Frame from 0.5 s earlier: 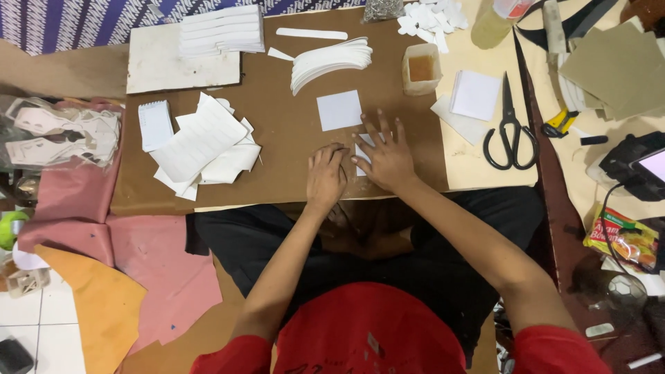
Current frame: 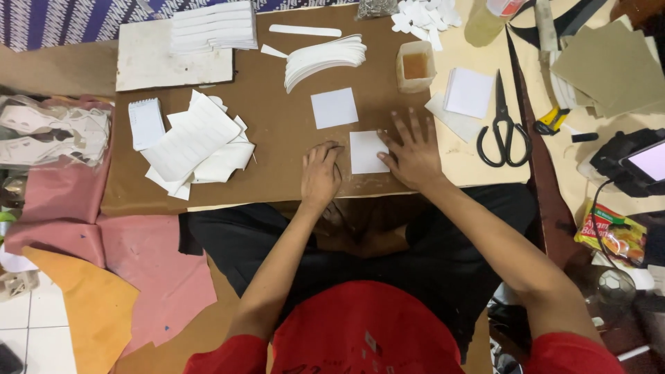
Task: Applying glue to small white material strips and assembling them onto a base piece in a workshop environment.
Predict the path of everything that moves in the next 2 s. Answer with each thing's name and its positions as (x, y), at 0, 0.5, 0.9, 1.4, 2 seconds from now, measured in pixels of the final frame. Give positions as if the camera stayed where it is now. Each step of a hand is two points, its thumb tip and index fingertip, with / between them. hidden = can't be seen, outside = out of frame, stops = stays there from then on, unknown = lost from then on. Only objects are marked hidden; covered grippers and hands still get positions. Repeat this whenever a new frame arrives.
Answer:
right hand: (379, 155)/(380, 133) (375, 190)/(376, 165) (353, 191)/(351, 167) (358, 193)/(357, 170) (393, 168)/(403, 164)

